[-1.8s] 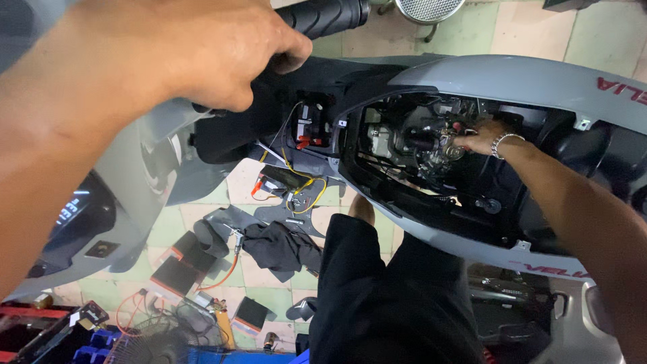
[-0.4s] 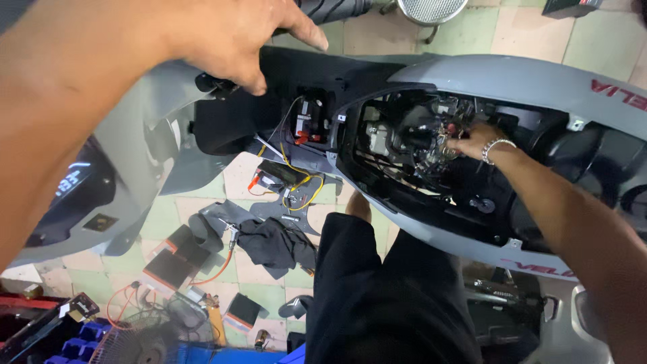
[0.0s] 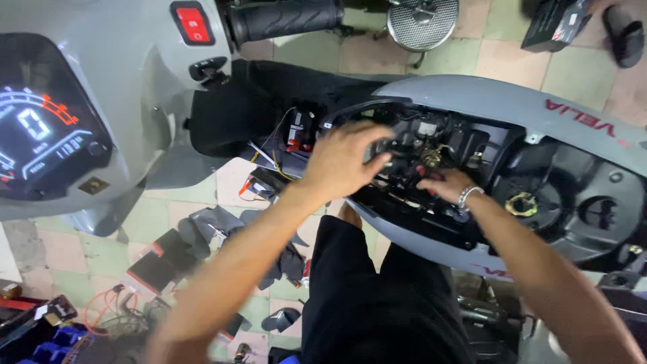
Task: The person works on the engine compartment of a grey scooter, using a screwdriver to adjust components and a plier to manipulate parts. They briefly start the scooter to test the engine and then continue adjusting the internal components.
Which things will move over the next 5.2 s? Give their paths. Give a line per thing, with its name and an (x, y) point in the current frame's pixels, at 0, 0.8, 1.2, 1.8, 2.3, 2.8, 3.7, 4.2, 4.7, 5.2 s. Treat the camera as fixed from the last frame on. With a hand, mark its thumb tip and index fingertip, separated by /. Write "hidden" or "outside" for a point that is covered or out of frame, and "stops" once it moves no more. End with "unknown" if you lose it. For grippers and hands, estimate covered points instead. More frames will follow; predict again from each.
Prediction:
red-handled pliers: (426, 176) (426, 193) (433, 193) (642, 231) (629, 232) (629, 232) hidden hidden hidden hidden
spark plug: hidden hidden hidden hidden hidden (402, 183) (301, 308) outside outside outside
black spark plug cap with lead: hidden (401, 178) (384, 174) (386, 172) (401, 179) (395, 192) hidden hidden hidden hidden
left hand: (380, 160)/(379, 140) (399, 180)/(392, 175) (377, 170)/(372, 172) (377, 169)/(379, 181) (397, 176)/(396, 188) (400, 189)/(396, 191) (294, 335)/(286, 323) outside outside outside
right hand: (419, 184)/(429, 184) (435, 207)/(440, 213) (436, 195)/(437, 204) (617, 245)/outside (458, 212)/(463, 205) (407, 172)/(401, 177) (314, 292)/(319, 294) (258, 345)/(268, 351) (153, 354)/(158, 347) outside

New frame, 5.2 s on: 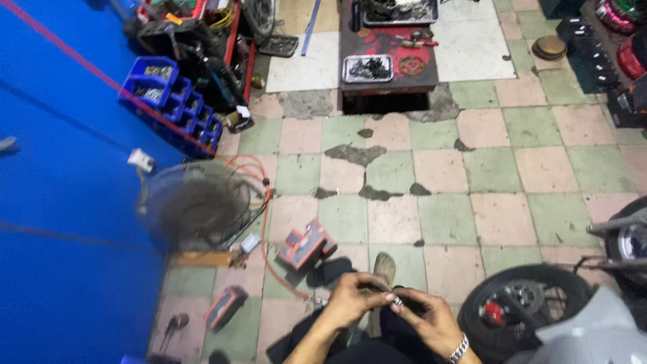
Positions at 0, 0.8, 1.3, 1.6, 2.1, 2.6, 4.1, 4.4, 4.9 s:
spark plug: (395, 300) (427, 139) (450, 129) (475, 153) (592, 172) hidden (357, 143) (349, 163) (347, 204)
left hand: (393, 298)/(390, 293) (418, 130)/(418, 135) (446, 131)/(443, 135) (470, 154)/(468, 156) (607, 152)/(613, 153) (551, 96)/(555, 96) (367, 138)/(359, 148) (356, 160)/(355, 172) (353, 209)/(354, 209)
right hand: (395, 308)/(394, 294) (421, 134)/(423, 128) (450, 106)/(459, 112) (481, 127)/(492, 133) (571, 179)/(588, 187) (528, 103)/(530, 99) (364, 145)/(355, 153) (356, 164)/(347, 173) (353, 202)/(345, 210)

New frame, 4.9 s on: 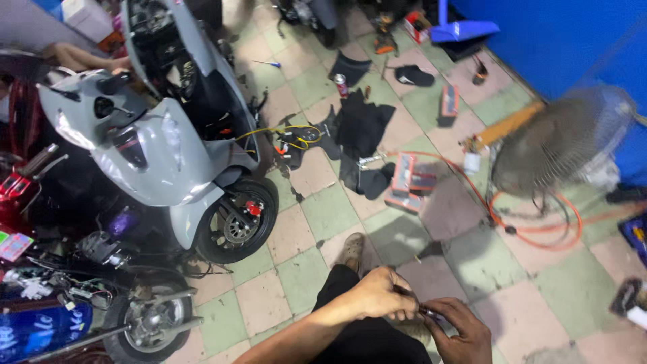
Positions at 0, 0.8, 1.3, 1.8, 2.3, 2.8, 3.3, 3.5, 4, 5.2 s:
spark plug: (425, 310) (391, 103) (284, 12) outside outside outside outside outside outside (166, 37)
left hand: (413, 304)/(414, 307) (379, 91)/(377, 93) (272, 10)/(275, 13) outside outside outside outside outside outside (183, 92)/(185, 95)
right hand: (421, 317)/(425, 303) (397, 112)/(393, 116) (290, 20)/(286, 16) outside outside outside outside outside outside (166, 37)/(166, 39)

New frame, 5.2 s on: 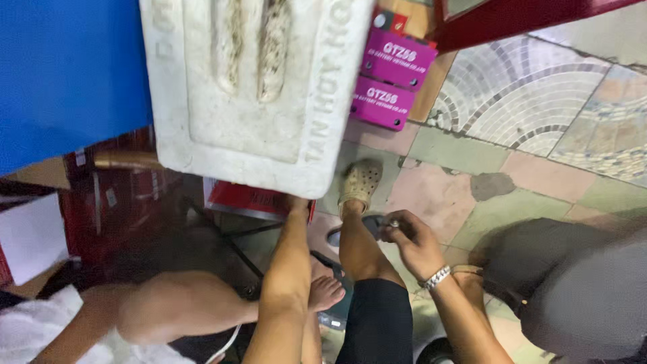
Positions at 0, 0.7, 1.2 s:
left hand: (306, 180)/(304, 180) (301, 160)/(298, 151) (319, 165)/(320, 149)

